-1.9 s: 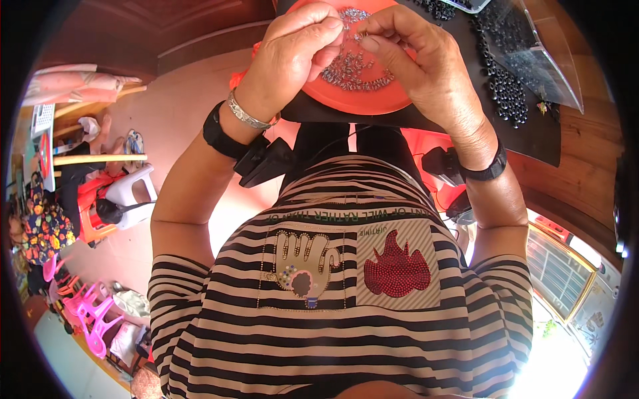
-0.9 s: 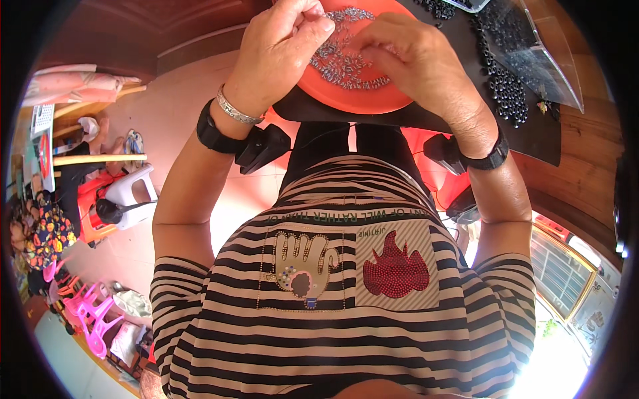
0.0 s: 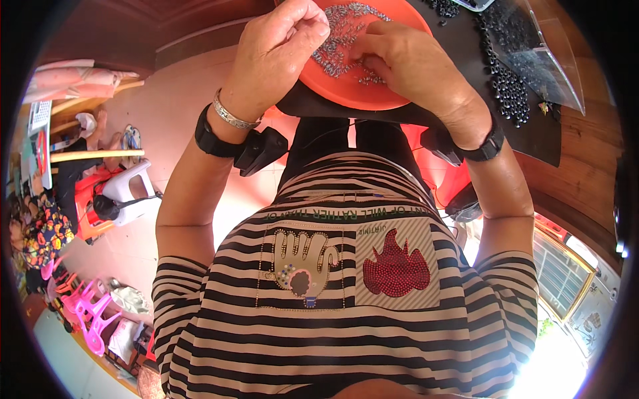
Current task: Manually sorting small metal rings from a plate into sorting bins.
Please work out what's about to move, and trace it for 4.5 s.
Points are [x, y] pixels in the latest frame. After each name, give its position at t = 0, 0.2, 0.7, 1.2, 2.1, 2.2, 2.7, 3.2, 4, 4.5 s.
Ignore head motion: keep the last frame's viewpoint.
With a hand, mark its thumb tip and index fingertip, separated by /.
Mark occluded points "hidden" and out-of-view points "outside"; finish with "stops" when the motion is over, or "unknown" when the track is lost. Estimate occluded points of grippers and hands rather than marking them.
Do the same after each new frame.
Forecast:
small tangle of silver metal rings: hidden hidden [357, 38] [357, 41] [345, 71] hidden hidden hidden hidden hidden
small tangle of silver metal rings: hidden hidden hidden hidden hidden hidden hidden hidden [351, 28] [349, 47]
left hand: [326, 23]/[320, 29] [327, 28]/[322, 32] [361, 48]/[364, 41] [348, 44]/[346, 47] [337, 74]/[332, 72] [325, 72]/[330, 66] [326, 109]/[331, 87] [329, 114]/[329, 97] [343, 56]/[343, 28] [344, 53]/[335, 49]
right hand: [369, 59]/[360, 53] [371, 56]/[364, 46] [363, 45]/[364, 32] [370, 46]/[376, 35] [352, 81]/[356, 79] [367, 86]/[369, 76] [365, 43]/[341, 26] [365, 47]/[349, 38] [355, 21]/[362, 42] [354, 44]/[350, 51]

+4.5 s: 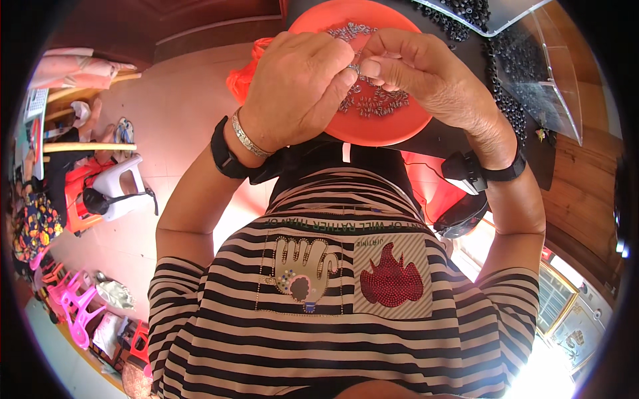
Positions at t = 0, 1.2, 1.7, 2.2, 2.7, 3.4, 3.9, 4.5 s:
small tangle of silver metal rings: [356, 70] [365, 61] [371, 39] hidden hidden hidden hidden hidden
left hand: [351, 75]/[342, 70] [359, 68]/[358, 59] [371, 39]/[369, 32] [402, 31]/[378, 31] [348, 53]/[348, 41] [336, 67]/[336, 63] [339, 72]/[337, 69] [337, 81]/[333, 77]
right hand: [363, 68]/[357, 73] [374, 52]/[365, 71] [373, 33]/[360, 45] [393, 28]/[378, 40] [396, 89]/[391, 76] [394, 84]/[388, 71] [405, 91]/[395, 74] [407, 87]/[399, 73]

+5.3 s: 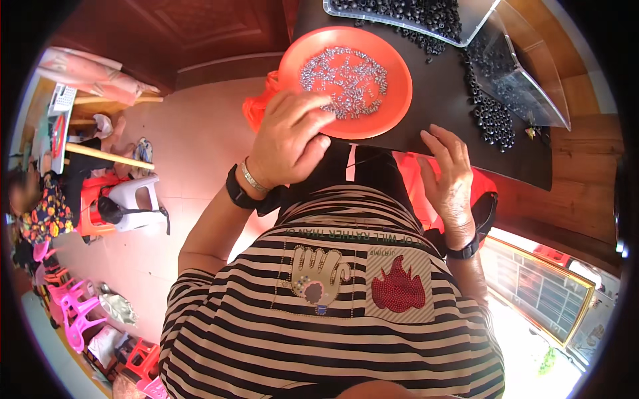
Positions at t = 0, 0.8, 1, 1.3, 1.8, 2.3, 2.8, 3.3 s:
left hand: [320, 139]/[330, 118] [339, 82]/[341, 62] [308, 80]/[311, 64] [220, 136]/[226, 133] [264, 229]/[272, 228] [299, 215]/[307, 221] [276, 172]/[281, 182] [331, 165]/[337, 153]
right hand: [427, 158]/[427, 135] [408, 155]/[418, 122] [407, 155]/[416, 121] [406, 157]/[417, 123] [423, 162]/[418, 125] [430, 194]/[418, 154] [412, 169]/[422, 132] [428, 87]/[429, 72]

